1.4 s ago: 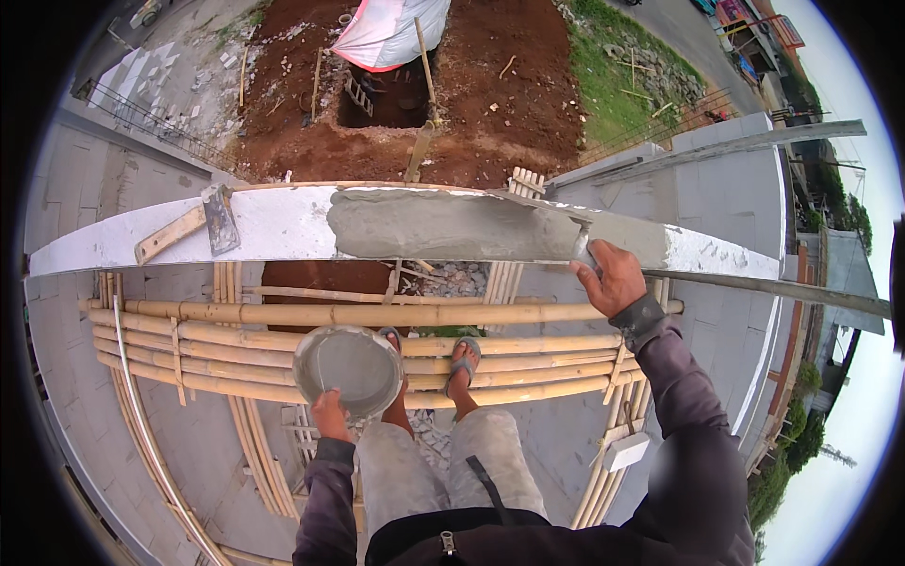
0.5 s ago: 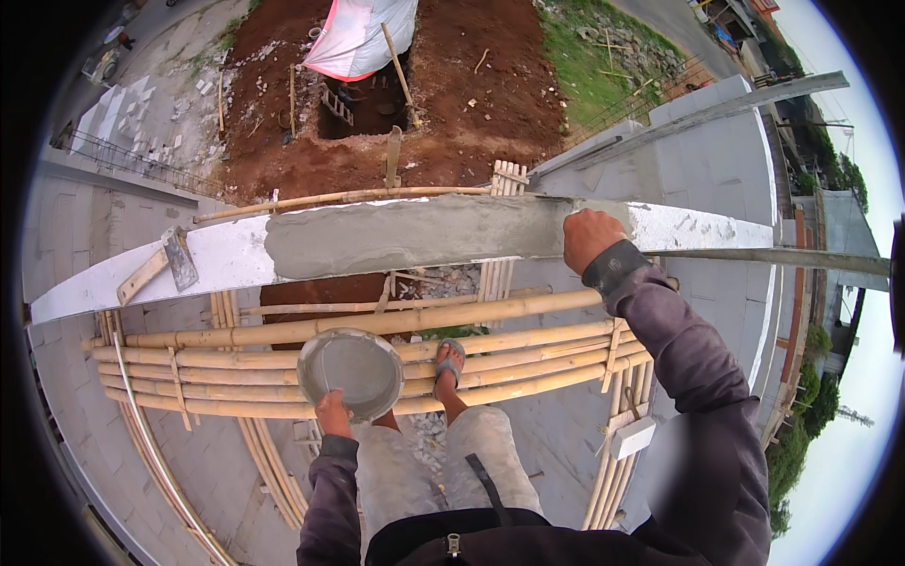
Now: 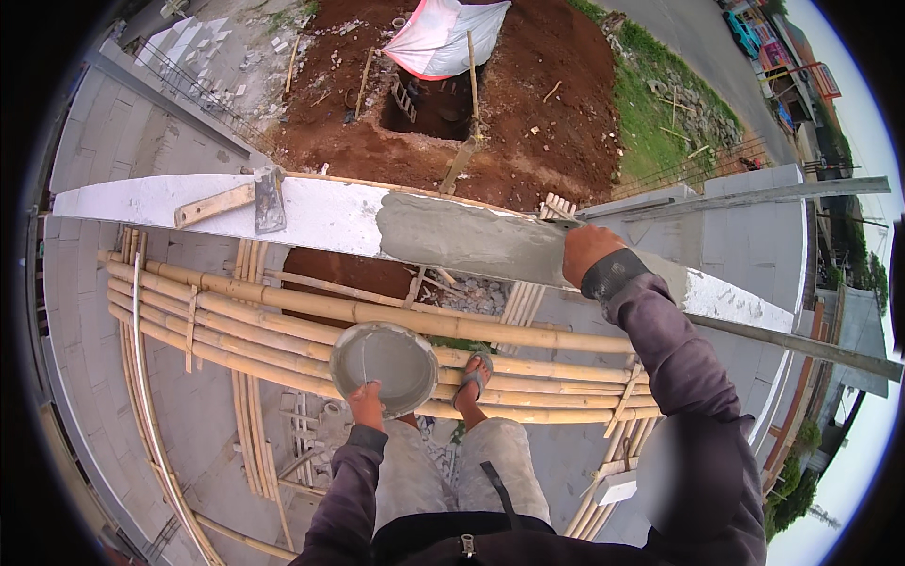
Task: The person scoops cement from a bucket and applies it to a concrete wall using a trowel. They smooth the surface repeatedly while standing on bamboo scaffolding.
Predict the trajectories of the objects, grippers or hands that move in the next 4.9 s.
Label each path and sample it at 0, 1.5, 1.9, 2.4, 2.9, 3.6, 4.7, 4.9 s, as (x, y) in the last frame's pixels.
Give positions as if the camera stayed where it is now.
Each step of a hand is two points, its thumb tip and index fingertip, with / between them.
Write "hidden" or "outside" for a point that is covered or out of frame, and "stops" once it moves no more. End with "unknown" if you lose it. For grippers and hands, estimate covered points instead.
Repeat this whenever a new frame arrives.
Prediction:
round cement bucket: (383, 369) (347, 376) (352, 371) (350, 365) (342, 374) (349, 362) (387, 357) (404, 358)
rounded metal trowel: (557, 224) (591, 226) (700, 265) (432, 200) (412, 213) (407, 258) (617, 286) (687, 312)
left hand: (374, 382)/(378, 387) (339, 388)/(343, 394) (337, 382)/(342, 390) (341, 380)/(347, 384) (336, 383)/(342, 393) (334, 374)/(339, 381) (367, 364)/(371, 370) (381, 364)/(383, 371)
right hand: (574, 260)/(578, 261) (624, 212)/(626, 208) (734, 274)/(733, 271) (471, 179)/(501, 191) (453, 242)/(471, 260) (415, 318)/(434, 312) (620, 331)/(622, 337) (678, 341)/(673, 349)

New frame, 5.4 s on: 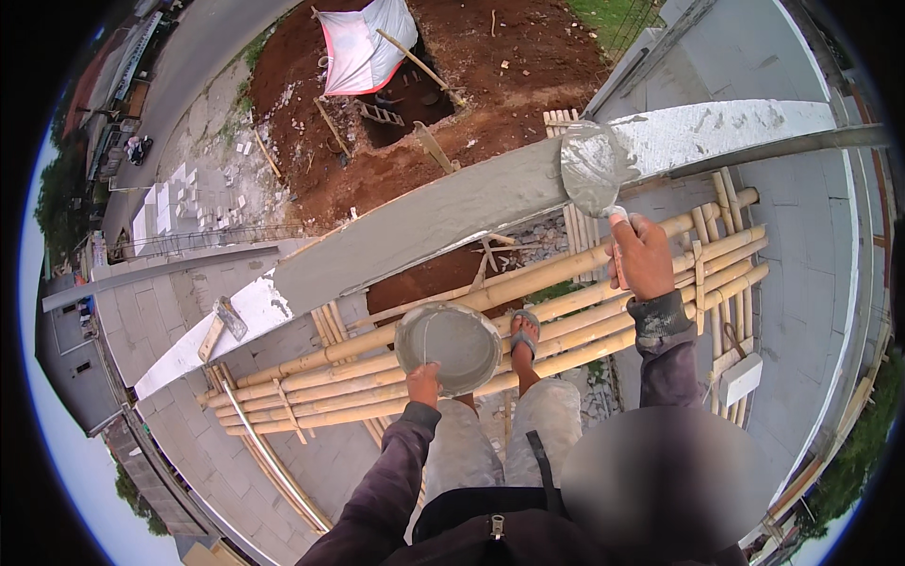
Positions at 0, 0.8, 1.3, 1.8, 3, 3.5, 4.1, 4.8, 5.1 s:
round cement bucket: (447, 348) (428, 352) (399, 357) (397, 366) (502, 345) (694, 314) (780, 259) (804, 231) (779, 227)
rounded metal trowel: (595, 178) (612, 228) (501, 289) (497, 253) (524, 343) (669, 324) (762, 277) (841, 180) (801, 119)
left hand: (436, 370)/(439, 367) (411, 364)/(415, 371) (389, 373)/(391, 380) (385, 379)/(390, 385) (501, 370)/(499, 390) (696, 332)/(687, 350) (781, 269)/(779, 287) (808, 234)/(808, 248) (779, 238)/(783, 250)
right hand: (611, 222)/(609, 240) (614, 263)/(598, 264) (506, 341)/(510, 331) (496, 299)/(504, 296) (538, 373)/(540, 369) (671, 361)/(675, 358) (767, 320)/(759, 326) (855, 214)/(854, 217) (819, 148)/(819, 138)

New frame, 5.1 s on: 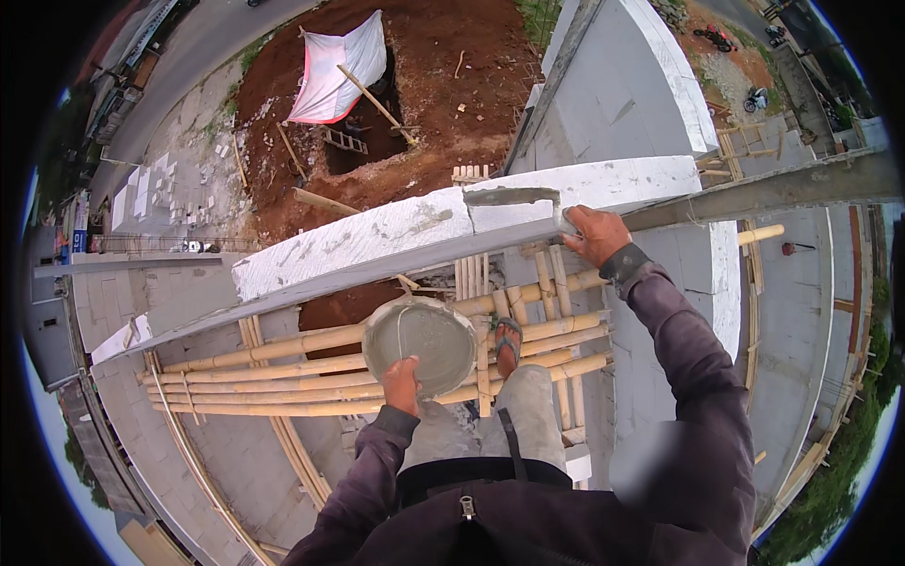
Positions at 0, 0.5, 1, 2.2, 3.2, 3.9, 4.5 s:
round cement bucket: (420, 347) (442, 348) (451, 345) (477, 321) (466, 341) (449, 342) (452, 346)
rounded metal trowel: (523, 200) (543, 203) (581, 197) (541, 269) (592, 180) (496, 222) (580, 207)
left hand: (412, 358)/(413, 372) (424, 359)/(428, 371) (436, 359)/(440, 371) (488, 336)/(493, 347) (464, 356)/(466, 366) (451, 356)/(455, 365) (448, 360)/(450, 370)
right hand: (567, 237)/(573, 221) (588, 236)/(593, 221) (611, 233)/(618, 220) (582, 291)/(590, 286) (617, 219)/(627, 212) (517, 243)/(522, 264) (592, 228)/(586, 244)

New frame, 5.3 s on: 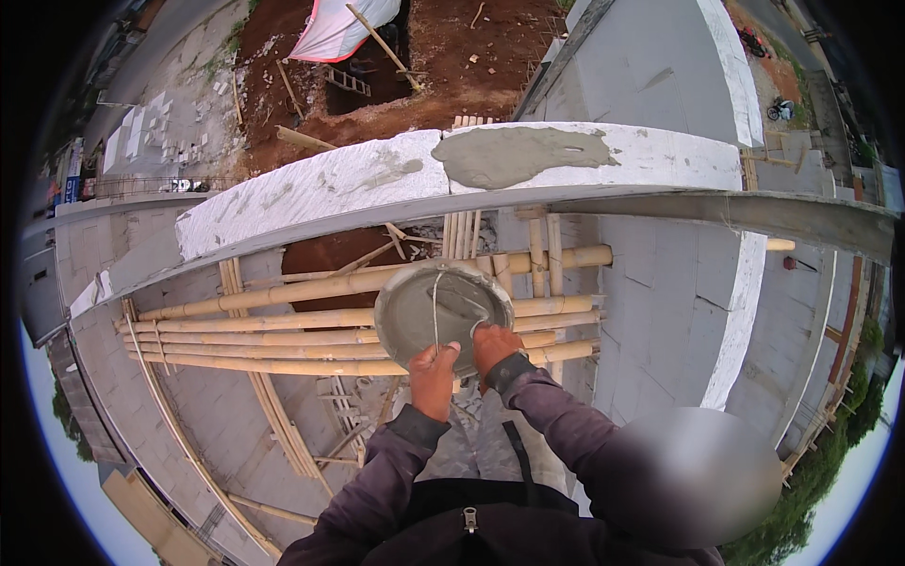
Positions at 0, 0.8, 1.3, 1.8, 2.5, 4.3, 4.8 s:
round cement bucket: (443, 316) (452, 313) (447, 323) (436, 323) (404, 336) (366, 336) (390, 328)
rounded metal trowel: (464, 307) (605, 174) (633, 144) (578, 175) (675, 171) (504, 158) (579, 175)
left hand: (453, 344)/(451, 363) (453, 330)/(455, 344) (442, 342)/(441, 357) (431, 342)/(431, 355) (396, 352)/(395, 365) (358, 349)/(359, 362) (378, 342)/(375, 356)
right hand: (481, 350)/(491, 343) (656, 215)/(666, 204) (659, 197)/(673, 187) (592, 199)/(576, 222) (666, 199)/(651, 208) (513, 229)/(530, 236) (594, 208)/(598, 237)

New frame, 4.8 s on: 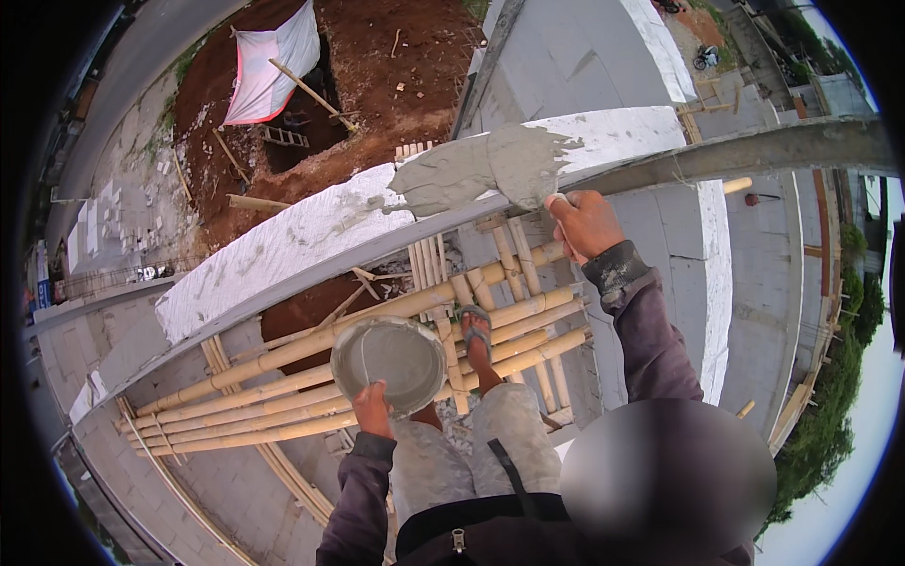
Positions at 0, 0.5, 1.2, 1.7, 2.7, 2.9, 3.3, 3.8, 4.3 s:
round cement bucket: (387, 365) (404, 358) (398, 358) (395, 361) (414, 356) (420, 355) (428, 353) stops
rounded metal trowel: (530, 174) (548, 194) (502, 244) (488, 209) (572, 212) (577, 233) (576, 217) (578, 191) (570, 231)
left hand: (380, 381)/(381, 395) (396, 372)/(396, 386) (393, 373)/(394, 388) (388, 377)/(391, 390) (406, 371)/(410, 380) (411, 370)/(416, 379) (420, 368)/(426, 377) (422, 364)/(424, 377) (423, 362)/(425, 373)
right hand: (552, 201)/(563, 226) (562, 243)/(554, 258) (511, 288)/(514, 298) (495, 255)/(500, 263) (582, 260)/(577, 270) (587, 267)/(586, 286) (586, 259)/(586, 275) (591, 234)/(585, 248) (580, 266)/(582, 274)

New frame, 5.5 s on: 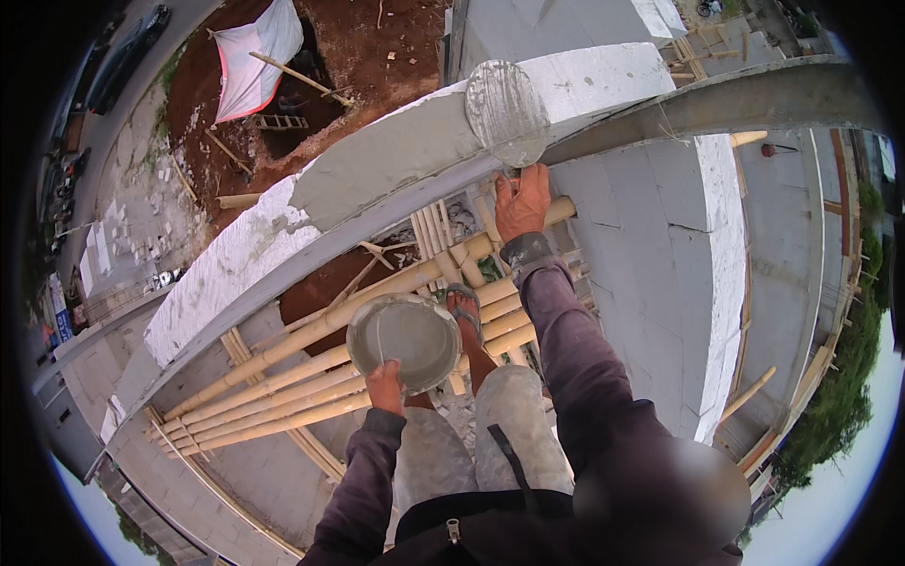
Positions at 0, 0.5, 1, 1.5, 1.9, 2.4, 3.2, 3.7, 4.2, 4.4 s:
round cement bucket: (403, 344) (395, 341) (379, 356) (361, 372) (355, 372) (357, 368) (400, 336) (397, 359) (390, 364) (382, 365)
rounded metal trowel: (508, 123) (583, 218) (383, 227) (333, 205) (595, 118) (392, 337) (566, 128) (476, 92) (352, 157) (343, 161)
left hand: (394, 361)/(400, 370) (389, 360)/(396, 366) (377, 371)/(382, 378) (359, 384)/(366, 389) (350, 387)/(358, 390) (381, 390)/(387, 408) (412, 358)/(419, 373) (404, 375)/(410, 388) (399, 380)/(408, 388) (393, 381)/(402, 388)
right hand: (505, 181)/(519, 167) (571, 280)/(565, 290) (403, 272)/(400, 303) (361, 239)/(394, 264) (610, 152)/(599, 179) (408, 370)/(421, 360) (626, 184)/(639, 186) (535, 136)/(548, 119) (402, 175)/(406, 154) (396, 178)/(399, 156)

